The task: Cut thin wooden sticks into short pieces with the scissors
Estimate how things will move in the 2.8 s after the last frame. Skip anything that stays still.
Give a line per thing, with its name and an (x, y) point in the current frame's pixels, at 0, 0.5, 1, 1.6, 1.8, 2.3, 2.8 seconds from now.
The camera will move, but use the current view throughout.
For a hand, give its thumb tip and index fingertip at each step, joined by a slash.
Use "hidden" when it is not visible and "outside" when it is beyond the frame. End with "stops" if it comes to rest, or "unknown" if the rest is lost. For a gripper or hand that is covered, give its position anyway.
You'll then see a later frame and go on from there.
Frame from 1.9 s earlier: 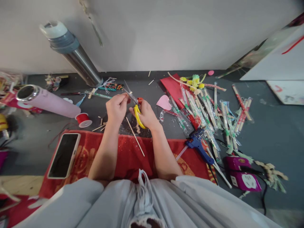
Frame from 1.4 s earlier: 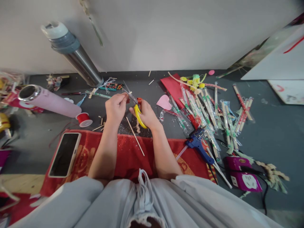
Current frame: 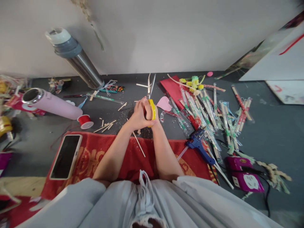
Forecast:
yellow and red handled scissors: (150, 99) (147, 100) (136, 105) (134, 107) stops
thin wooden stick: (142, 85) (138, 87) (127, 95) (127, 98) stops
left hand: (156, 122)/(149, 99) (148, 111)/(140, 93) (126, 100)/(129, 98) (126, 100)/(128, 103) stops
right hand: (141, 99)/(140, 107) (140, 99)/(141, 107) (131, 108)/(137, 106) (131, 111)/(135, 109) stops

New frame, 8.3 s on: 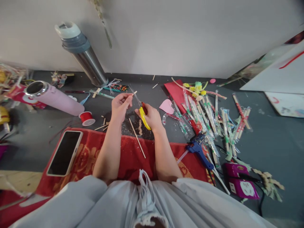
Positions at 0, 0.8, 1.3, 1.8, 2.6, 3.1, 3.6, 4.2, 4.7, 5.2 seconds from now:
yellow and red handled scissors: (141, 106) (153, 101) (141, 106) (141, 106) (141, 106) (149, 102) (152, 101) (141, 105) (140, 107) (139, 107)
thin wooden stick: (131, 96) (148, 87) (132, 96) (132, 96) (132, 97) (142, 89) (146, 86) (132, 94) (131, 97) (131, 97)
left hand: (131, 94)/(132, 96) (118, 88)/(133, 87) (133, 97)/(135, 98) (131, 97)/(133, 98) (131, 97)/(132, 98) (144, 105)/(141, 92) (157, 123)/(152, 99) (134, 96)/(133, 91) (132, 97)/(133, 99) (131, 97)/(132, 100)
right hand: (134, 109)/(140, 111) (147, 101)/(145, 108) (134, 109)/(141, 109) (134, 109)/(141, 108) (134, 109)/(140, 111) (142, 102)/(145, 110) (145, 100)/(145, 109) (136, 107)/(142, 107) (134, 110)/(140, 108) (133, 109)/(139, 109)

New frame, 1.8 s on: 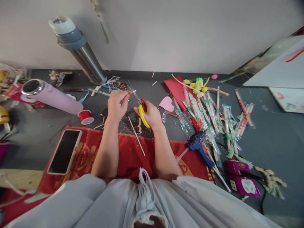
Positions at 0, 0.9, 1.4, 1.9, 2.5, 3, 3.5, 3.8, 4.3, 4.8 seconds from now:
yellow and red handled scissors: (140, 104) (140, 104) (148, 99) (151, 99) (140, 103) (139, 104) (138, 104) (139, 105) hidden hidden
thin wooden stick: (130, 94) (130, 94) (140, 86) (144, 83) (130, 91) (130, 95) (130, 94) (131, 95) hidden hidden
left hand: (129, 94)/(131, 96) (129, 95)/(131, 96) (143, 103)/(140, 90) (157, 121)/(152, 97) (132, 93)/(131, 88) (130, 94)/(132, 96) (130, 95)/(131, 98) (131, 94)/(132, 97) (138, 101)/(139, 101) (140, 117)/(140, 118)
right hand: (133, 107)/(140, 106) (133, 107)/(140, 108) (141, 99)/(144, 108) (143, 98)/(144, 106) (135, 105)/(141, 104) (132, 107)/(139, 105) stops

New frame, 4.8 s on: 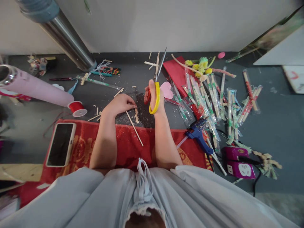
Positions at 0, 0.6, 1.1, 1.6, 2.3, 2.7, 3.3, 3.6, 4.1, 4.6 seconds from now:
yellow and red handled scissors: hidden (156, 82) (149, 84) (143, 87) (141, 87) (139, 87) (133, 92) (133, 92) (134, 93) (149, 84)
thin wooden stick: hidden (151, 64) (142, 66) (134, 71) (131, 73) (128, 74) (124, 82) (124, 83) (124, 82) (142, 67)
left hand: (136, 106)/(136, 108) (128, 93)/(129, 94) (143, 91)/(141, 81) (149, 114)/(147, 80) (148, 111)/(145, 79) (129, 85)/(121, 66) (121, 84)/(124, 88) (120, 85)/(122, 93) (123, 84)/(125, 86) (150, 109)/(146, 80)

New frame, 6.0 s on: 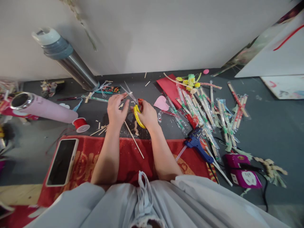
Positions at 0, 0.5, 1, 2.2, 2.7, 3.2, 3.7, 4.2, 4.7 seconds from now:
thin wooden stick: (126, 96) (126, 98) (126, 99) (124, 101) (123, 101) (124, 103) (124, 100) stops
left hand: (128, 100)/(126, 95) (123, 101)/(126, 100) (122, 102)/(126, 104) (121, 104)/(122, 111) (121, 103)/(121, 112) (123, 103)/(126, 107) (122, 103)/(124, 107) (124, 103)/(127, 104) (123, 102)/(124, 109)
right hand: (130, 106)/(137, 104) (129, 111)/(136, 104) (128, 112)/(136, 105) (126, 113)/(134, 106) (127, 112)/(134, 109) (126, 115)/(133, 108) (128, 112)/(134, 108) (127, 113)/(134, 106) (128, 112)/(134, 110)

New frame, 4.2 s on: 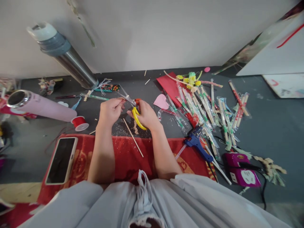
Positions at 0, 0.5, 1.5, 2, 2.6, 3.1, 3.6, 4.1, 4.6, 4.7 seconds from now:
left hand: (123, 101)/(127, 103) (122, 101)/(124, 107) (122, 102)/(122, 111) (122, 102)/(126, 104) (123, 102)/(125, 107) (122, 102)/(122, 111) (121, 101)/(119, 112) (122, 100)/(123, 107) (123, 97)/(124, 100) (125, 97)/(123, 91)

